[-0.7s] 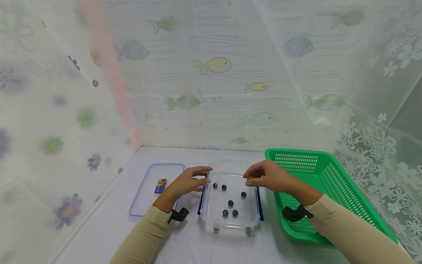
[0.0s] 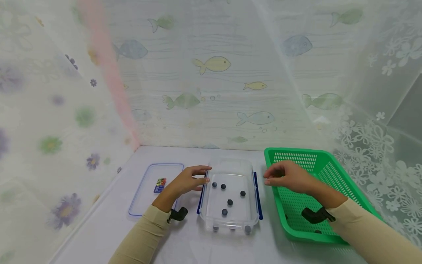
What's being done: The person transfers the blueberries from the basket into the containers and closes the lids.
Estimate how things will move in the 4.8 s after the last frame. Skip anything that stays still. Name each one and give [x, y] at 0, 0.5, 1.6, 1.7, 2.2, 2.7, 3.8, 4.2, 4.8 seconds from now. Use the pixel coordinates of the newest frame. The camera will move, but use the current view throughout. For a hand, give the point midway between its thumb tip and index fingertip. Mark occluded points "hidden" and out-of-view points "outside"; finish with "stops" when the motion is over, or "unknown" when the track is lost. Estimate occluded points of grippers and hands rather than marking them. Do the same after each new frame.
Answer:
blueberry: [286, 217] [286, 217] [286, 217] [286, 217] hidden hidden [286, 192] [285, 189] [274, 186]
right hand: [262, 181] [282, 192] [306, 229] [301, 227] [287, 222] [282, 213] [282, 195] [281, 192] [272, 189]

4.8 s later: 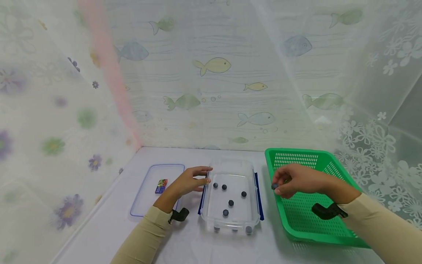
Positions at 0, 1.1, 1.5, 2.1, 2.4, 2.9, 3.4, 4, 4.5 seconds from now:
blueberry: [274, 186] [248, 186] [228, 217] stops
right hand: [273, 190] [247, 190] [244, 190] [250, 189] [257, 190] [275, 192] [292, 208] [300, 223] [293, 227]

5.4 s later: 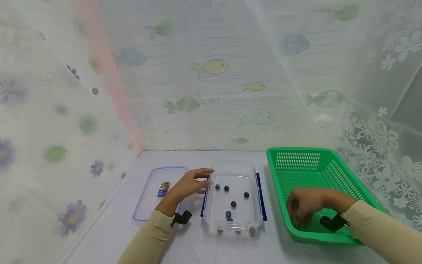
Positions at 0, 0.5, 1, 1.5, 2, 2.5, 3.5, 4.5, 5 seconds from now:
blueberry: hidden [291, 206] [281, 194] [258, 187] [248, 189] [247, 190] [221, 194] stops
left hand: [212, 177] [212, 177] [212, 177] [212, 177] [212, 177] [211, 177] [212, 176] [157, 170] [145, 181]
right hand: [292, 221] [291, 205] [280, 194] [259, 187] [248, 190] [247, 190] [246, 189] [184, 187] [160, 201]

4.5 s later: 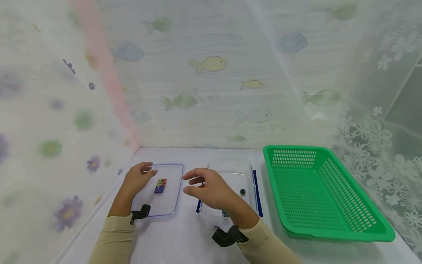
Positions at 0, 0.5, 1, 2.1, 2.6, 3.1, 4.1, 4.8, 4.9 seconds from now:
clear lid with blue rim and label: [158, 189] [158, 189] [159, 189] [159, 187] [161, 180] [164, 173] [204, 170] [226, 179] [227, 180]
left hand: [154, 167] [142, 178] [140, 180] [142, 183] [144, 177] [148, 171] [179, 170] [200, 174] [202, 175]
right hand: [181, 183] [157, 198] [167, 199] [165, 200] [166, 194] [170, 183] [220, 166] [245, 172] [247, 173]

